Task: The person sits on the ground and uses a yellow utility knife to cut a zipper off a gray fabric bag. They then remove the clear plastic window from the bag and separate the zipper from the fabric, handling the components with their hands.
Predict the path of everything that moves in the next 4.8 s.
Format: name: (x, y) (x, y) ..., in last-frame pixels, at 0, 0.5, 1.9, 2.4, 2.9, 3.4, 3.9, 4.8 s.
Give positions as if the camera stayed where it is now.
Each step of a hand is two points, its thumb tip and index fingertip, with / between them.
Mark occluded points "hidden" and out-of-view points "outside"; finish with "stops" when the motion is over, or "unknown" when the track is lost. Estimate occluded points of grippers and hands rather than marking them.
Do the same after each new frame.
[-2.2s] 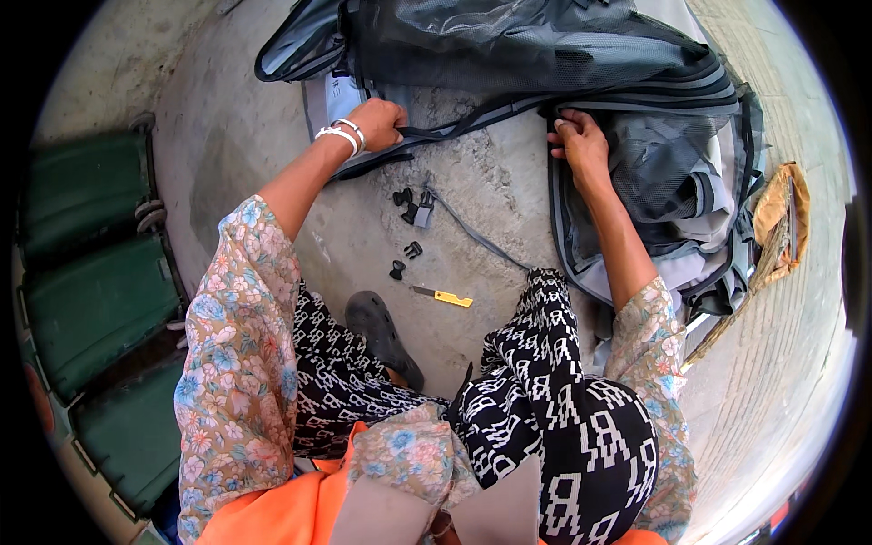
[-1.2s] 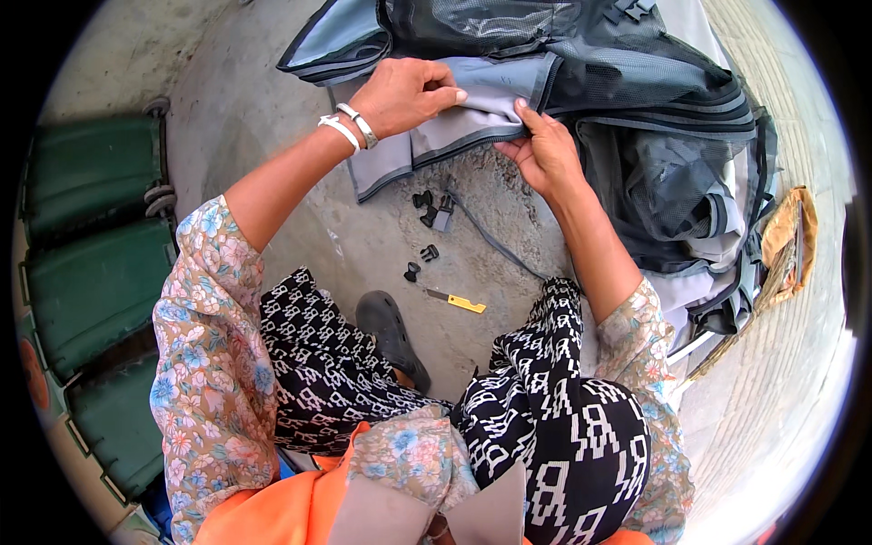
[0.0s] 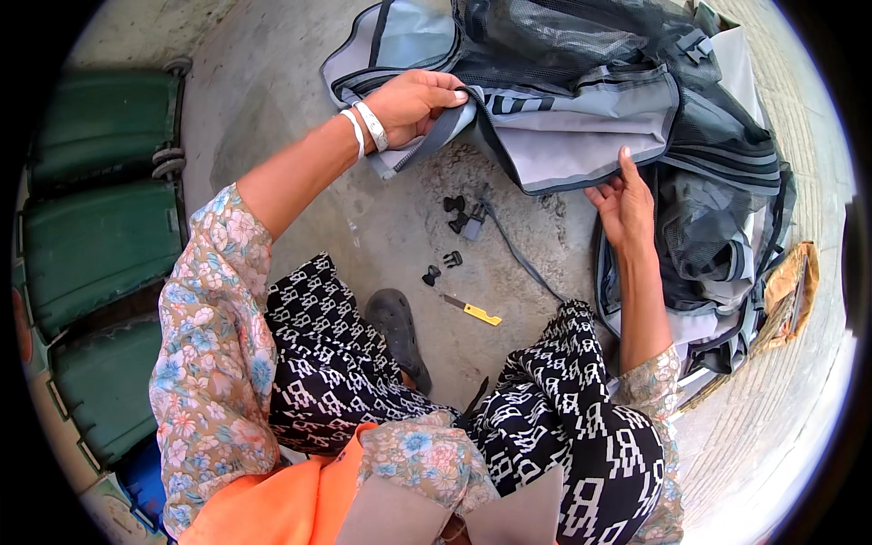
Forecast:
gray fabric bag with mesh and clear plastic window: (606, 116) (619, 149) (628, 178) (646, 183) (668, 164) (677, 142) (638, 151) (641, 147)
black buckle with gray strap tab: (474, 223) (474, 223) (461, 299) (455, 307) stops
left hand: (466, 95)/(471, 100) (523, 119)/(515, 120) (411, 35)/(412, 39) (412, 33)/(430, 5) (457, 65)/(495, 59) (559, 113)/(562, 92) (612, 114)/(609, 105) (689, 131)/(685, 134)
right hand: (623, 148)/(603, 154) (500, 191)/(500, 204) (465, 293)/(462, 280) (607, 273)/(614, 258) (639, 271)/(647, 260) (628, 153)/(641, 117) (548, 219)/(526, 189) (743, 178)/(734, 166)

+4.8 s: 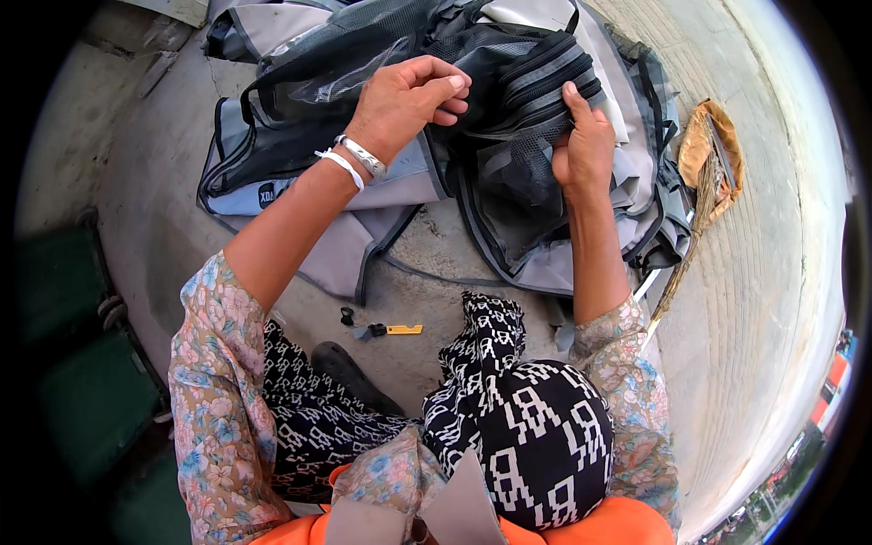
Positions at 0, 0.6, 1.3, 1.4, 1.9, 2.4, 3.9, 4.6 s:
gray fabric bag with mesh and clear plastic window: (443, 123) (471, 118) (482, 119) (481, 119) (481, 120) (455, 129) (441, 138) (455, 139)
left hand: (466, 85)/(474, 88) (473, 168)/(469, 157) (532, 141)/(527, 133) (536, 141)/(530, 133) (520, 145)/(513, 133) (406, 184)/(432, 151) (478, 144)/(456, 130) (494, 158)/(481, 162)
right hand: (562, 86)/(552, 82) (618, 103)/(594, 98) (584, 115)/(564, 107) (583, 115)/(564, 107) (577, 120)/(565, 111) (650, 91)/(643, 92) (502, 109)/(504, 122) (538, 112)/(534, 110)

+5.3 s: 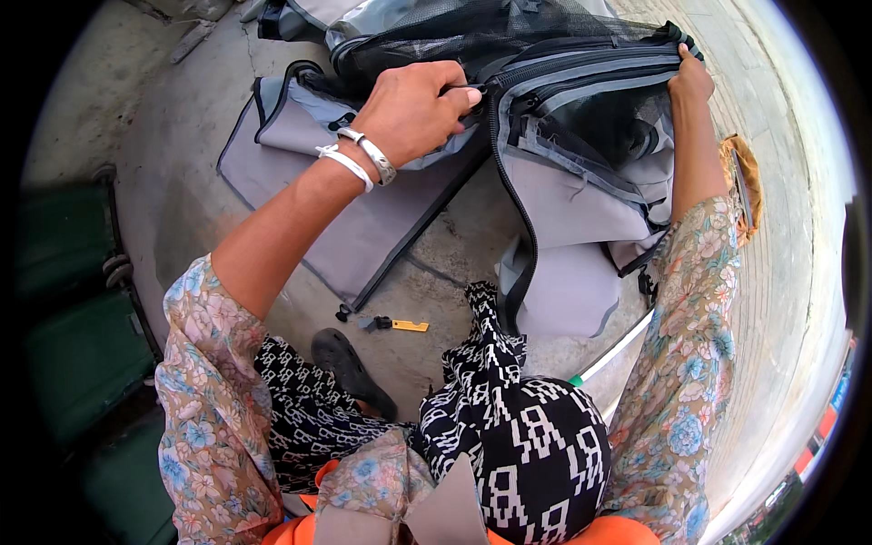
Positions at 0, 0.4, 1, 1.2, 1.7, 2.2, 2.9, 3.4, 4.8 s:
gray fabric bag with mesh and clear plastic window: (477, 123) (493, 138) (499, 143) (488, 148) (523, 121) (584, 106) (576, 87) (483, 30) (441, 17)
left hand: (472, 95)/(457, 104) (434, 202)/(444, 177) (475, 197)/(479, 196) (482, 233)/(487, 229) (403, 131)/(397, 77) (411, 132)/(409, 101) (373, 67)/(368, 71) outside (229, 25)/(226, 39)
right hand: (676, 42)/(678, 55) (696, 101)/(696, 111) (661, 119)/(661, 145) (587, 133)/(598, 155) (740, 255)/(738, 257) (492, 115)/(496, 49) (768, 291)/(771, 293) (737, 125)/(733, 102) outside

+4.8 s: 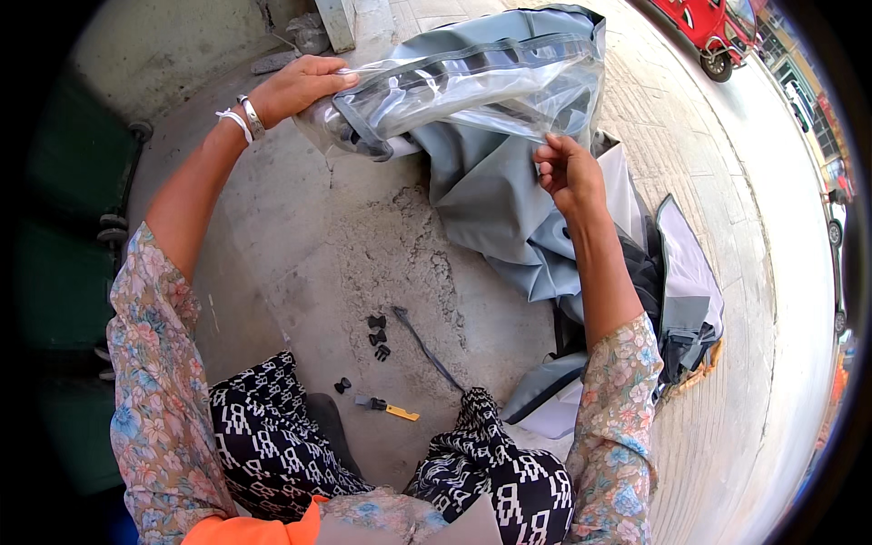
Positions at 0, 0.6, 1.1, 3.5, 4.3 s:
gray fabric bag with mesh and clear plastic window: (525, 177) (480, 171) (505, 177) (544, 267) (500, 263)
left hand: (357, 93)/(344, 102) (354, 150)/(347, 115) (407, 230)/(425, 212) (514, 148)/(489, 150) (156, 195)/(161, 189)
right hand: (551, 139)/(544, 147) (494, 153)/(485, 159) (568, 212)/(561, 221) (598, 115)/(601, 134) (728, 179)/(724, 178)

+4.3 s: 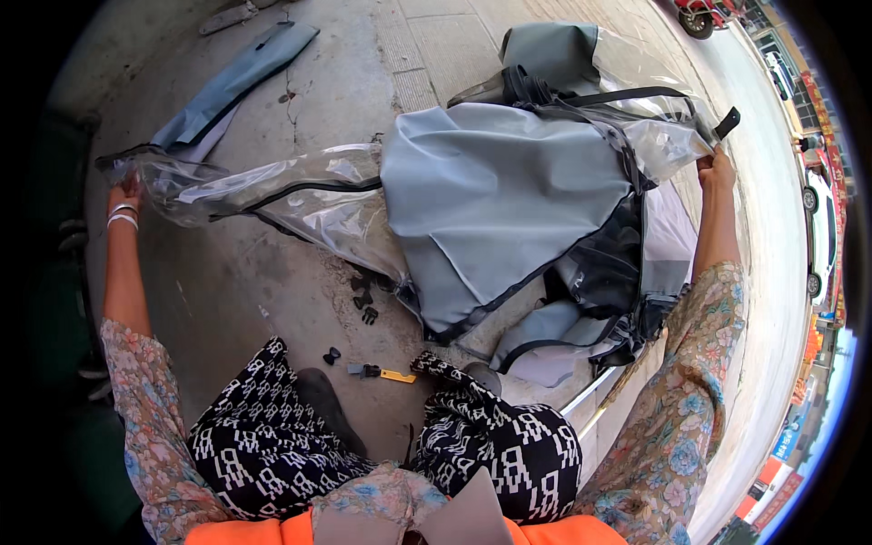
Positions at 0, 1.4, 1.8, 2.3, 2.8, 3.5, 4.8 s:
gray fabric bag with mesh and clear plastic window: (497, 211) (488, 199) (503, 190) (472, 154) (396, 180) (501, 191) (338, 187)
left hand: (114, 181)/(119, 173) (236, 224)/(232, 226) (329, 288)/(319, 209) (265, 256)/(265, 239) (187, 222)/(192, 220) (276, 300)/(279, 280) unknown
right hand: (714, 139)/(709, 138) (618, 196)/(618, 198) (657, 21)/(639, 18) (492, 37)/(510, 31) (526, 156)/(527, 150) (613, 255)/(613, 256) (305, 151)/(306, 160)

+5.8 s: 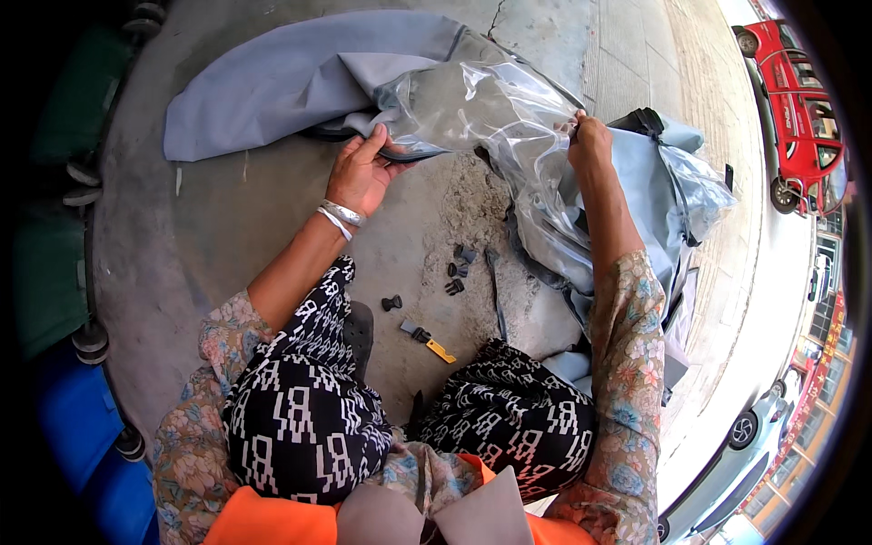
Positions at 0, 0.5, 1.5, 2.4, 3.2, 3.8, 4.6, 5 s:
gray fabric bag with mesh and clear plastic window: (545, 170) (536, 173) (544, 195) (549, 233) (607, 132) (556, 208) (537, 201) (487, 190)
left hand: (380, 126)/(386, 142) (329, 93)/(341, 108) (345, 27)/(353, 41) outside outside (230, 146)/(229, 150) (80, 112)/(86, 111) unknown
right hand: (579, 111)/(576, 112) (560, 103)/(554, 114) (475, 228)/(494, 230) (482, 349)/(491, 341) (561, 113)/(579, 83) (607, 241)/(616, 221) (529, 271)/(539, 223) (582, 175)/(578, 181)

